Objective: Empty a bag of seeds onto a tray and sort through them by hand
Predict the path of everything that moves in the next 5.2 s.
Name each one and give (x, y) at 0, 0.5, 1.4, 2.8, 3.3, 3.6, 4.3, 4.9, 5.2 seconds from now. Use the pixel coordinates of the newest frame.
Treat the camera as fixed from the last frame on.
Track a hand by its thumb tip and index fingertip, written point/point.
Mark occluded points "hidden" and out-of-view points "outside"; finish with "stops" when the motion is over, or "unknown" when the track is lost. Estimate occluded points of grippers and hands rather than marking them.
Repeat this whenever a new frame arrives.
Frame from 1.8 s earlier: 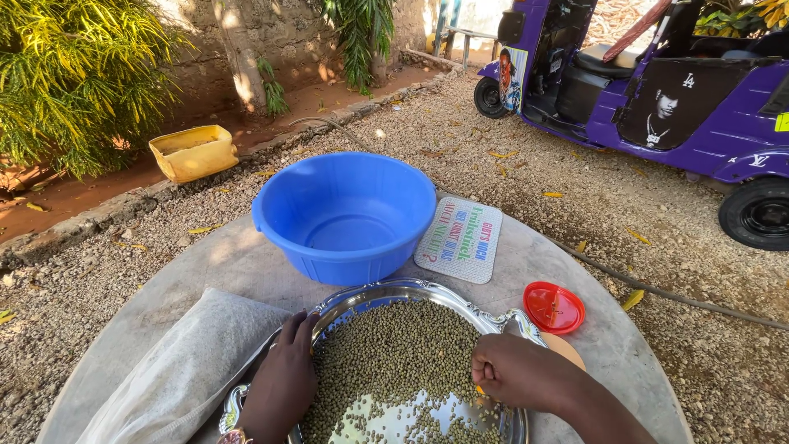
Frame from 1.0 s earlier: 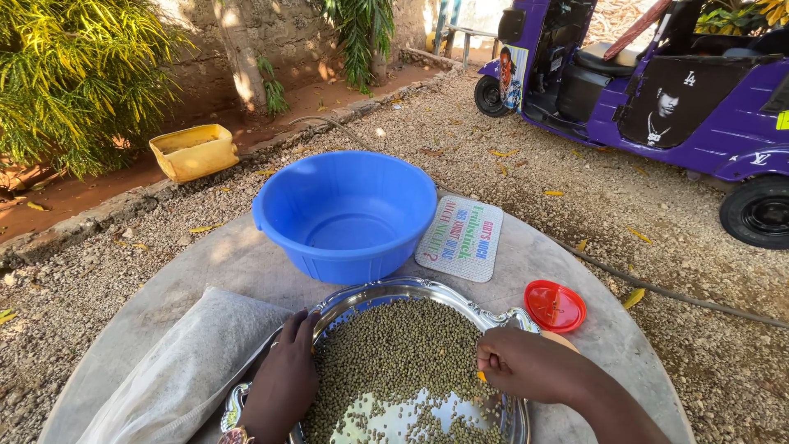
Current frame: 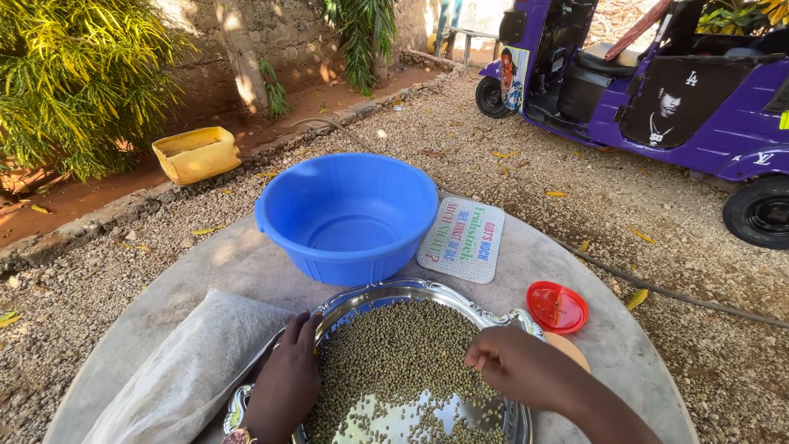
right hand: (486, 365)/(472, 365) (493, 354)/(476, 353) (475, 394)/(471, 401) (506, 371)/(499, 378) (508, 371)/(521, 384) (509, 379)/(518, 385) (504, 382)/(495, 397) stops

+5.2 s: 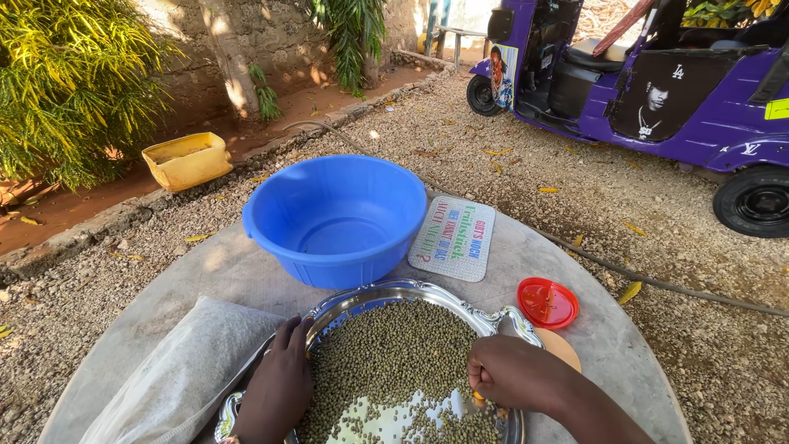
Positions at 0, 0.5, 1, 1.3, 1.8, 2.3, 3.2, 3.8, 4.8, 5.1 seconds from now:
right hand: (494, 383)/(487, 397) (495, 381)/(486, 393) (497, 376)/(484, 383) (493, 380)/(486, 390) (493, 384)/(488, 390) (529, 306)/(530, 319) (507, 393)/(502, 403) (507, 386)/(504, 391) (506, 371)/(504, 384) (499, 371)/(490, 384)

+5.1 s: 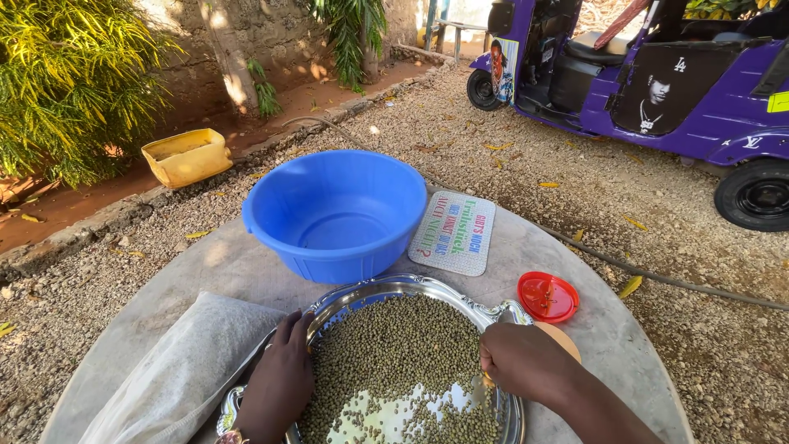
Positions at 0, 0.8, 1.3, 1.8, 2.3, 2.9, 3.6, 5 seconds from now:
right hand: (500, 363)/(490, 375) (529, 300)/(524, 300) (499, 375)/(487, 401) (476, 362)/(463, 366) (473, 367)/(469, 368) (479, 358)/(473, 365) (493, 332)/(487, 336) (447, 437)/(426, 434)

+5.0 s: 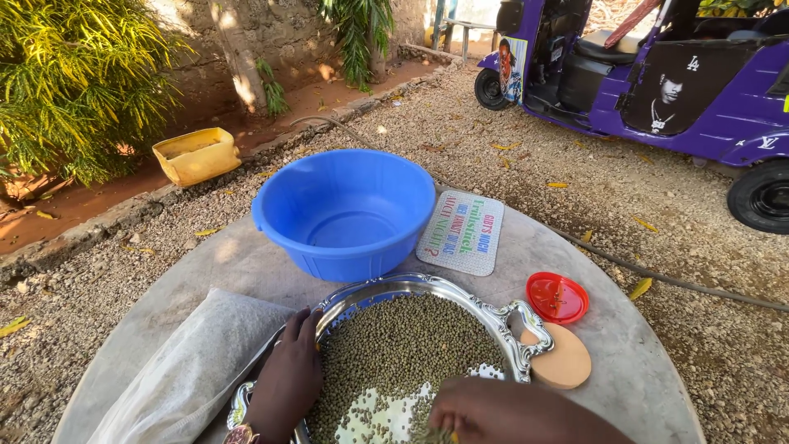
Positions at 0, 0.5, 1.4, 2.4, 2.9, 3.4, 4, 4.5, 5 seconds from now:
right hand: (454, 438)/(433, 435) (474, 354)/(459, 352) (492, 368)/(473, 377) (496, 350)/(485, 346) (495, 344)/(479, 346) (502, 349)/(497, 357) (450, 400)/(437, 399) (499, 351)/(489, 347) (479, 368)/(467, 365)

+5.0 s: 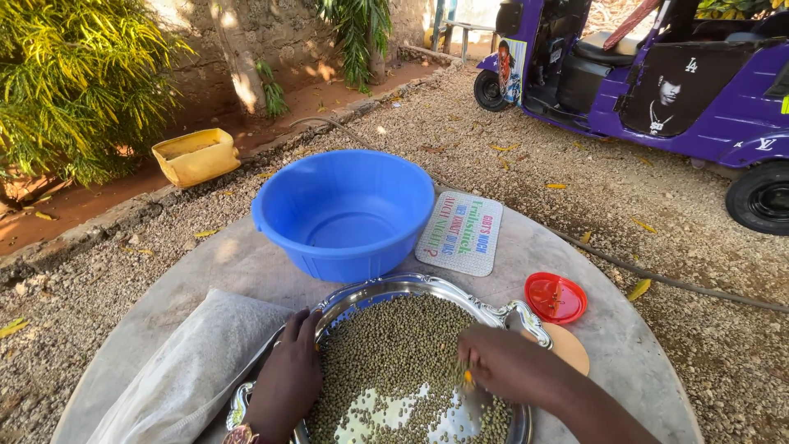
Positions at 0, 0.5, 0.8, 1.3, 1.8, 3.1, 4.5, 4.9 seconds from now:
right hand: (478, 369)/(466, 366) (471, 373)/(460, 375) (482, 355)/(474, 361) (486, 347)/(478, 352) (487, 349)/(483, 348) (475, 380)/(468, 380) (426, 370)/(420, 368) (415, 370)/(420, 368)

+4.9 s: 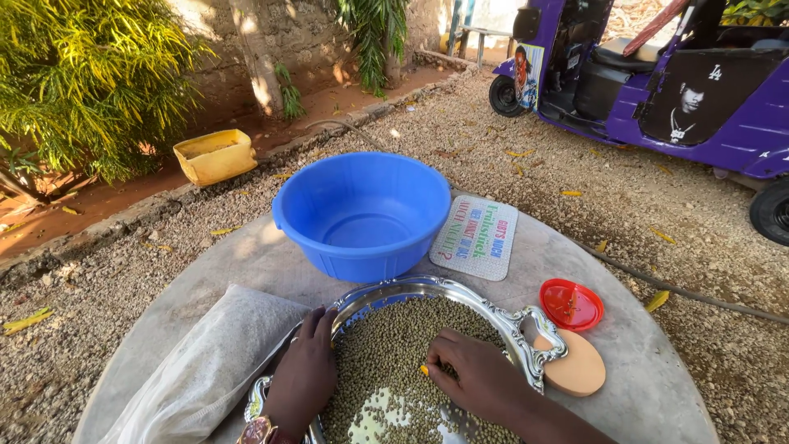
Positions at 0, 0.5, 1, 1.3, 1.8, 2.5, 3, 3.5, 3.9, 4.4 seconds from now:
right hand: (428, 370)/(434, 369) (485, 320)/(483, 322) (568, 287)/(569, 293) (541, 293)/(542, 293) (496, 346)/(481, 338) (469, 408)/(461, 407) (430, 422)/(415, 412) (479, 344)/(473, 337) (469, 369)/(461, 368) (457, 381)/(439, 385)

